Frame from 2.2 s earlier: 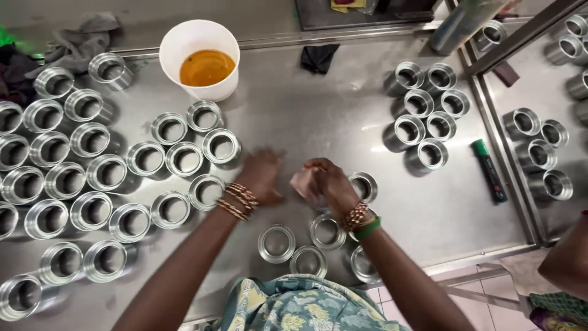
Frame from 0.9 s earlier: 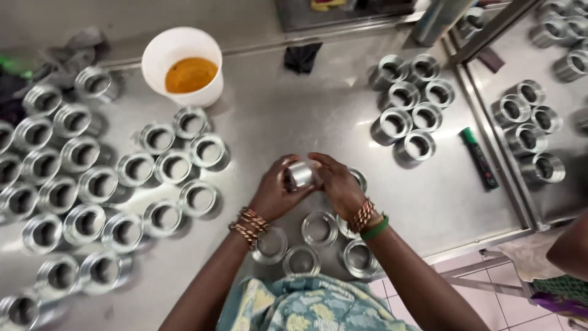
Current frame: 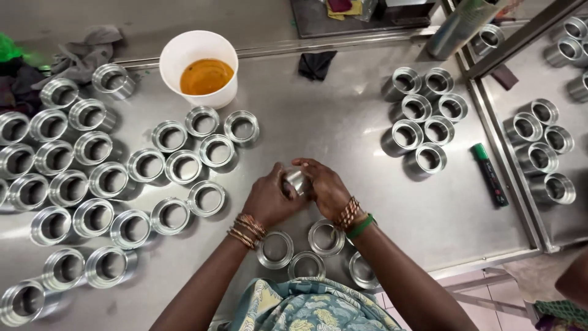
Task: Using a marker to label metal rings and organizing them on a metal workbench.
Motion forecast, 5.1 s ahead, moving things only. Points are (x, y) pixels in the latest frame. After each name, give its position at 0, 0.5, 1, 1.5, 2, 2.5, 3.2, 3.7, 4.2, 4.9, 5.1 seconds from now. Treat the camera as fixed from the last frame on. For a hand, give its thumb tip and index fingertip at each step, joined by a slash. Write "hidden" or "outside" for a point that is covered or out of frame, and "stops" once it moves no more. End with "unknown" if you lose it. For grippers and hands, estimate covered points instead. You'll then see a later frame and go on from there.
pink cloth: (323, 179) (332, 181) (309, 185) (335, 181) (360, 177) (359, 175) (344, 186) (333, 194) (317, 202) (322, 215) (370, 212)
metal ring: (295, 182) (285, 174) (233, 173) stops
metal ring: (326, 237) (326, 237) (299, 202) (320, 189) (310, 166) (254, 146) stops
metal ring: (356, 228) (356, 228) (356, 228) (356, 228) (356, 228) (333, 179) (316, 188) (244, 212) (200, 181) stops
metal ring: (275, 249) (275, 249) (275, 249) (275, 249) (275, 249) (275, 249) (275, 249) (275, 249) (289, 243) (278, 256) (208, 285)
left hand: (297, 197)/(288, 170) (292, 197)/(289, 157) (290, 219)/(302, 178) (312, 205)/(324, 170) (311, 186)/(309, 154) (310, 199)/(317, 156) (320, 199)/(301, 178) (256, 230)/(242, 194) (285, 244)/(280, 208) (277, 239)/(267, 203) (272, 271)/(280, 221)
right hand: (307, 166)/(295, 164) (341, 176)/(331, 167) (324, 177)/(315, 165) (329, 171)/(316, 163) (374, 170)/(358, 164) (368, 160)/(360, 153) (327, 170)/(313, 168) (351, 179)/(338, 170) (318, 192)/(314, 185) (328, 212)/(323, 197) (376, 203)/(368, 192)

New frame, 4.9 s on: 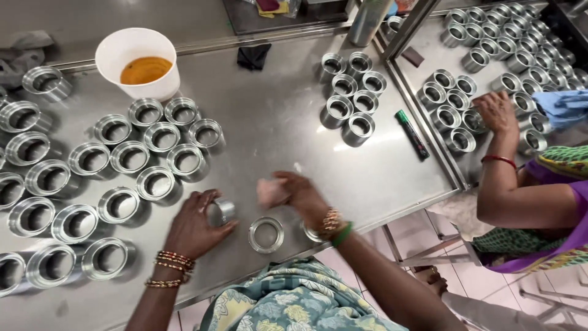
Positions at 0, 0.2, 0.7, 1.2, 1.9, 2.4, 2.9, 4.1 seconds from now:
pink cloth: (270, 192) (312, 182) (302, 192) (293, 203) (326, 189) (298, 185) (272, 180) (231, 68)
metal ring: (221, 212) (154, 241) (154, 241) (154, 241) (154, 241) (154, 241) (154, 241) hidden
metal ring: (266, 234) (266, 234) (268, 217) (250, 213) (167, 214) (167, 214) (167, 214) hidden
metal ring: (313, 230) (313, 230) (313, 230) (313, 230) (305, 229) (265, 222) (215, 214) (124, 224)
left hand: (233, 226)/(219, 194) (234, 259)/(236, 210) (263, 235)/(264, 203) (258, 231)/(246, 196) (311, 252)/(304, 206) (278, 229)/(267, 212) (239, 224)/(215, 191) (171, 233)/(141, 200)
right hand: (278, 192)/(272, 180) (319, 175)/(312, 169) (278, 198)/(267, 195) (307, 193)/(296, 184) (334, 182)/(332, 170) (279, 193)/(264, 194) (287, 158)/(277, 153) (125, 145)/(130, 111)

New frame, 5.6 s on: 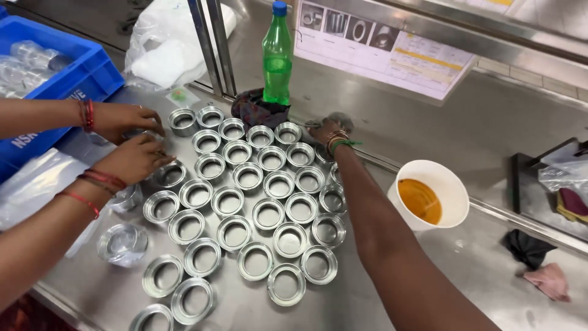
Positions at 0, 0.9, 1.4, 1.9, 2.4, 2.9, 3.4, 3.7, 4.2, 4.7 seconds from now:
grey rag: (334, 124) (344, 297) outside (546, 238) (457, 195) stops
metal ring: hidden hidden hidden hidden hidden hidden hidden hidden (419, 260) (444, 270)
metal ring: hidden hidden hidden hidden hidden (583, 269) (554, 265) (520, 268) (457, 272) (480, 283)
metal ring: hidden hidden hidden hidden hidden hidden (460, 283) (438, 276) (389, 276) (421, 295)
metal ring: hidden hidden hidden hidden hidden hidden outside (558, 317) (497, 319) (497, 319)
left hand: (143, 156)/(167, 147) (356, 316)/(358, 268) outside/(482, 281) outside/(382, 320) outside/(373, 314) outside/(581, 293) (560, 316)/(553, 283) (527, 323)/(520, 288) (457, 322)/(453, 280) outside
right hand: (309, 124)/(326, 115) (358, 322)/(348, 276) outside outside (543, 207)/(547, 204) outside (575, 313)/outside (538, 320)/(555, 307) outside/(544, 328) outside

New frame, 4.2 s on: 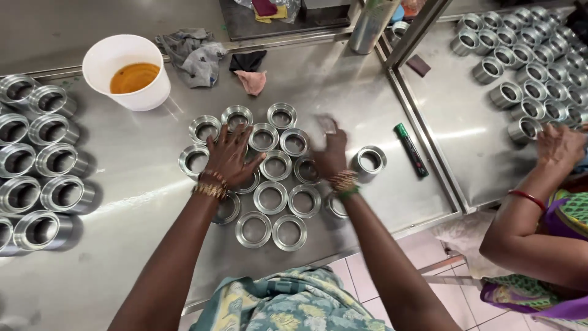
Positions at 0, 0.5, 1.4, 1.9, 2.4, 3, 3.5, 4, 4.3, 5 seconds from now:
black marker with green cap: (411, 150) (411, 150) (411, 150) (411, 150) (347, 182) (313, 137) (282, 124) (252, 91) (259, 87) (220, 103)
metal ring: (369, 162) (349, 175) (334, 177) (326, 178) stops
left hand: (264, 156)/(250, 126) outside/(242, 308) outside (101, 306)/(109, 301) (269, 225)/(254, 186) (199, 244)/(183, 232) (128, 279)/(116, 280) (131, 280)/(122, 280) stops
right hand: (308, 138)/(319, 117) (348, 167)/(353, 156) (278, 152)/(276, 145) (369, 127)/(380, 116) (368, 185)/(358, 175) (307, 129)/(303, 138) (274, 118)/(282, 131) (244, 90)/(253, 104) (250, 90)/(258, 101) (212, 109)/(225, 120)

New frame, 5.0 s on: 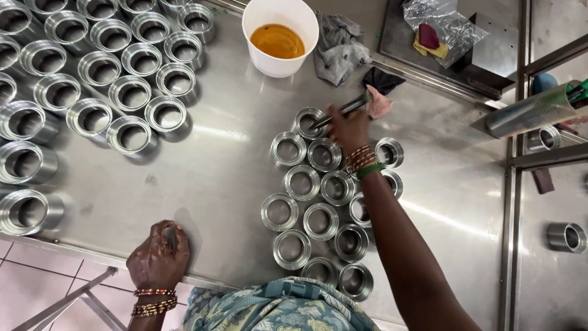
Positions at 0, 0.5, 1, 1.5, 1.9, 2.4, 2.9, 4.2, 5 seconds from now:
black marker with green cap: (340, 112) (318, 191) (362, 168) (360, 212) (385, 230) (362, 249) (408, 271) (412, 230) (442, 210)
left hand: (176, 226)/(170, 222) (175, 230)/(168, 224) (174, 232)/(168, 225) (176, 228)/(169, 221) (176, 227)/(169, 221) (173, 224)/(167, 219) (171, 219)/(165, 217) (162, 220)/(157, 219) (162, 222)/(157, 225)
right hand: (324, 112)/(329, 127) (307, 181)/(312, 197) (347, 159)/(347, 178) (344, 200)/(343, 219) (370, 211)/(368, 230) (355, 229)/(353, 243) (396, 255)/(393, 272) (405, 214)/(396, 215) (436, 198)/(426, 202)

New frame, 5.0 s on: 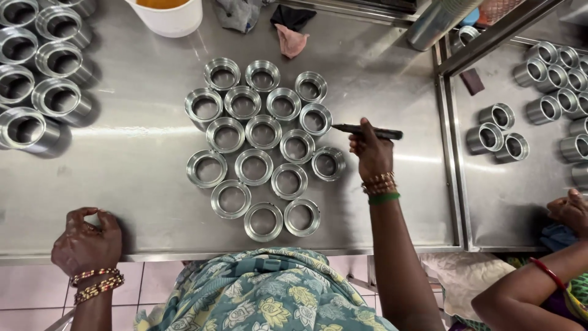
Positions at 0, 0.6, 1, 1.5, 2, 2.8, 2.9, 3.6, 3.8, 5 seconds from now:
pink cloth: (291, 41) (291, 41) (291, 41) (291, 41) (291, 41) (291, 41) (291, 41) (291, 41) (291, 41) (270, 22)
black marker with green cap: (369, 131) (381, 128) (356, 94) (382, 103) (228, 215) (229, 274) (228, 263) (413, 99) (397, 110) (397, 110)
left hand: (101, 217)/(96, 221) (98, 217)/(94, 223) (99, 219)/(94, 226) (92, 218)/(88, 223) (168, 241)/(203, 223) (242, 289)/(231, 249) (252, 277)/(243, 241) (104, 260)/(61, 239) (82, 273)/(34, 254) (109, 252)/(92, 245)
right hand: (365, 123)/(359, 131) (371, 113)/(366, 121) (351, 81)/(347, 90) (371, 90)/(366, 96) (202, 236)/(207, 235) (244, 318)/(231, 291) (255, 294)/(243, 278) (388, 104)/(400, 95) (329, 62)/(330, 52) (289, 2)/(277, 7)

